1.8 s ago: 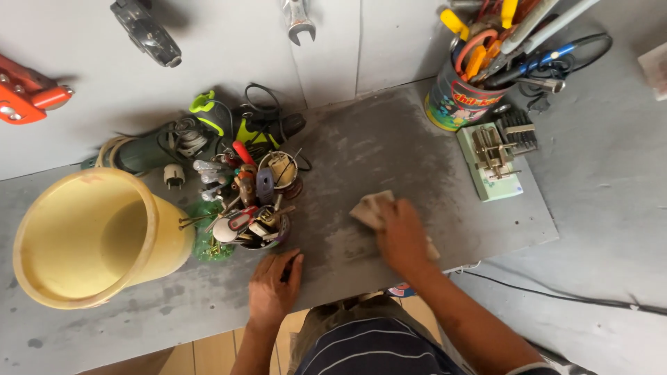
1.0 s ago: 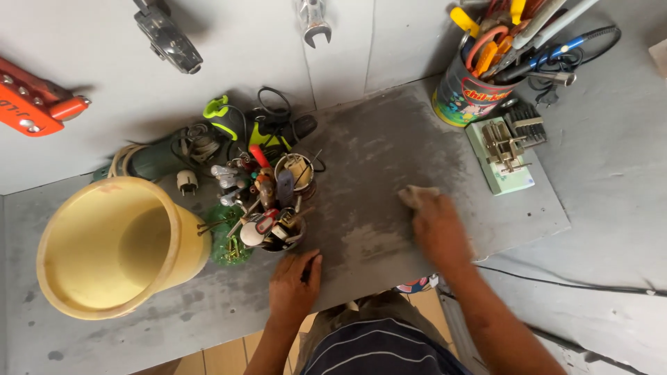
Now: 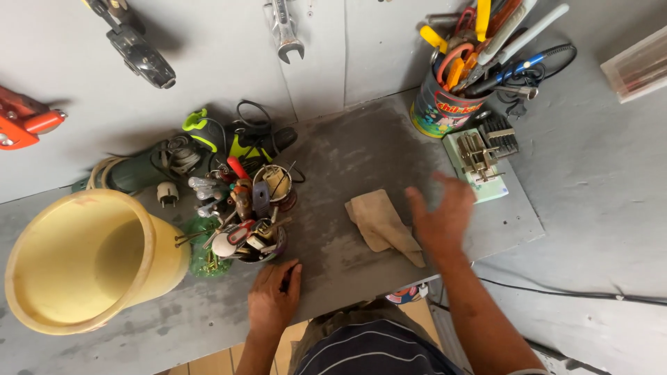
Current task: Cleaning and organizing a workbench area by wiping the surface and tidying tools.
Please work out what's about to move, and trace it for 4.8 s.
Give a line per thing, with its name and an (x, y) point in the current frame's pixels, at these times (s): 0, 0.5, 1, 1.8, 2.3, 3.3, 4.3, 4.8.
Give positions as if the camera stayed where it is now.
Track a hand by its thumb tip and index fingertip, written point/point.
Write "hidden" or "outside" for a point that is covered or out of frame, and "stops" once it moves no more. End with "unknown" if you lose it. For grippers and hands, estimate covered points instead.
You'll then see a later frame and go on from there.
pale green box topped with metal parts: (476, 164) (472, 157) (464, 161) (368, 148) (317, 150) (321, 158) stops
banded pack of dark bits: (499, 136) (499, 136) (499, 136) (499, 136) (499, 136) (498, 135) (385, 169) (322, 217)
right hand: (409, 192)/(436, 174) (456, 176)/(510, 146) (454, 181)/(490, 154) (366, 169)/(388, 134) (314, 171)/(333, 132) (512, 139)/(493, 139) (395, 177)/(393, 182) (331, 221)/(333, 227)

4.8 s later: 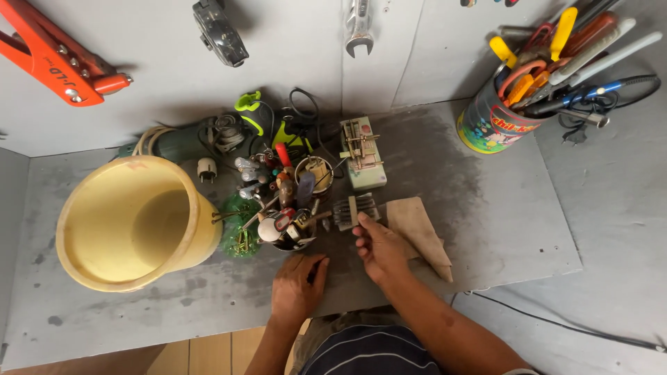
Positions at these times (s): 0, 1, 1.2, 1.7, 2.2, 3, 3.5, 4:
beige wiping cloth: (416, 231) (426, 206) (432, 183) (419, 147) (467, 158) (455, 170) (560, 166) (511, 169)
right hand: (362, 217)/(362, 223) (394, 231)/(415, 200) (432, 201)/(435, 175) (423, 157)/(423, 139) (465, 166)/(471, 153) (451, 182)/(451, 167) (534, 166)/(554, 156) (494, 176)/(501, 171)

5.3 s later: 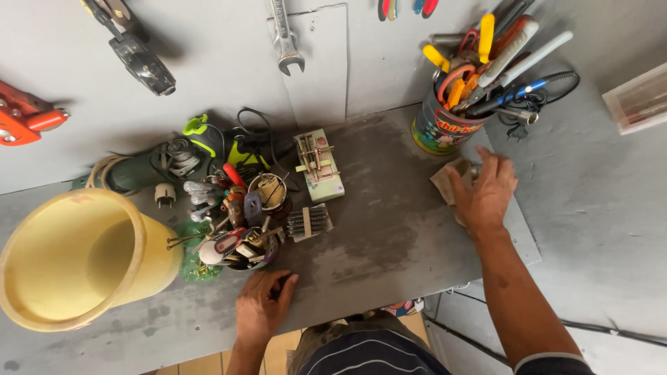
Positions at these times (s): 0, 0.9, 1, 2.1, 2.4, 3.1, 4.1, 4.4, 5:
beige wiping cloth: (451, 184) (451, 184) (451, 184) (451, 184) (451, 184) (485, 135) (454, 129) (465, 117) (455, 111)
colorful tin can of hand tools: (447, 121) (442, 122) (442, 125) (362, 157) stops
left hand: (295, 279)/(284, 274) (296, 277)/(286, 274) (296, 277)/(286, 274) (295, 279)/(283, 276) (298, 279)/(285, 275) (365, 249)/(359, 239) (369, 239)/(357, 229) stops
right hand: (450, 172)/(478, 148) (449, 136)/(460, 122) (448, 140)/(460, 127) (365, 173)/(372, 158) (371, 185)/(386, 158) (473, 146)/(488, 134) (442, 146)/(447, 133) (453, 137)/(457, 119) (456, 120)/(467, 106)

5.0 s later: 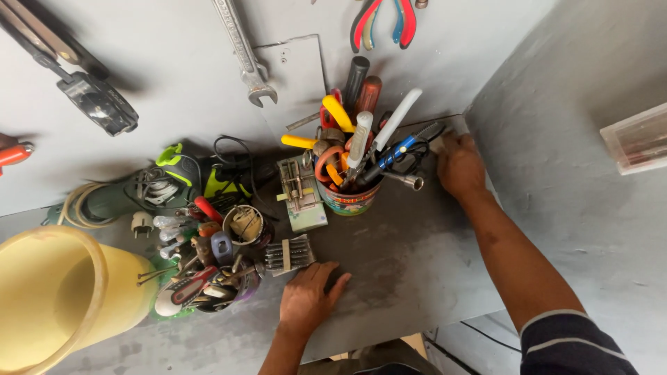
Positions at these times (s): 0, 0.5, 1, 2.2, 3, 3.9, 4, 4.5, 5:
beige wiping cloth: (442, 140) (461, 113) hidden hidden (431, 149) (457, 139) (461, 155) (457, 166) (453, 177)
left hand: (347, 277)/(334, 266) (350, 280)/(334, 264) (351, 281)/(333, 265) (351, 282)/(333, 265) (350, 284)/(331, 268) (349, 286)/(334, 269) (340, 299)/(325, 281) (252, 341)/(232, 324) (302, 325)/(292, 306)
right hand: (445, 148)/(456, 133) (442, 132)/(461, 122) (428, 147)/(444, 127) (393, 184)/(392, 179) (412, 179)/(417, 162) (456, 164)/(468, 131) (461, 179)/(474, 146) (455, 176)/(462, 157) (453, 192)/(449, 173)

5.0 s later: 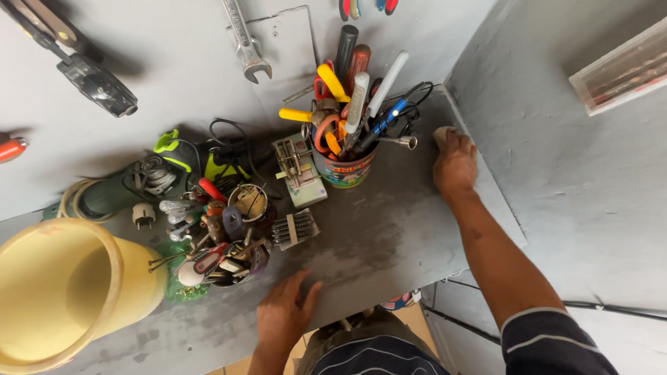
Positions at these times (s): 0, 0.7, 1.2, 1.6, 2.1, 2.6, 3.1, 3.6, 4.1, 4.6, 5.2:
beige wiping cloth: (444, 136) (465, 151) (471, 163) (462, 151) (460, 174) (482, 179) (451, 188) (420, 222) (450, 184) (433, 199) (466, 185)
left hand: (318, 286)/(307, 270) (352, 267)/(339, 250) stops
right hand: (445, 152)/(439, 134) (457, 168)/(472, 149) (470, 177)/(479, 156) (460, 165)/(462, 148) (453, 189)/(465, 171) (477, 200)/(491, 172) (444, 209)/(446, 187) (436, 202)/(443, 187) (444, 200)/(453, 194) (430, 217)/(459, 184) (463, 198)/(476, 182)

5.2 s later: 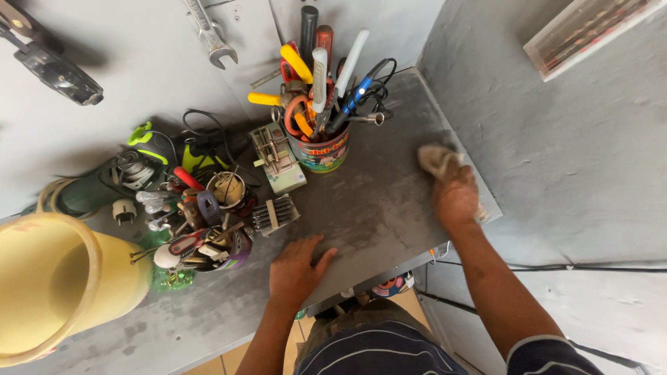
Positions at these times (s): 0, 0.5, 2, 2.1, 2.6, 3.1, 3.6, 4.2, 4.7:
beige wiping cloth: (442, 165) (434, 156) (457, 168) (459, 172) (470, 193) (477, 204) (480, 200) (473, 179) (416, 211)
left hand: (333, 253)/(319, 239) (331, 252)/(316, 239) (331, 250)/(318, 237) (331, 251)/(318, 237) (331, 249)/(317, 236) (332, 248)/(318, 235) (322, 256)/(310, 243) (294, 269)/(279, 256) (296, 267)/(280, 254)
right hand: (440, 178)/(452, 161) (431, 185)/(431, 173) (461, 184)/(474, 165) (462, 191)/(477, 168) (476, 210)/(489, 189) (481, 224)/(499, 203) (480, 223)/(489, 200) (471, 202)/(482, 176) (430, 227)/(425, 205)

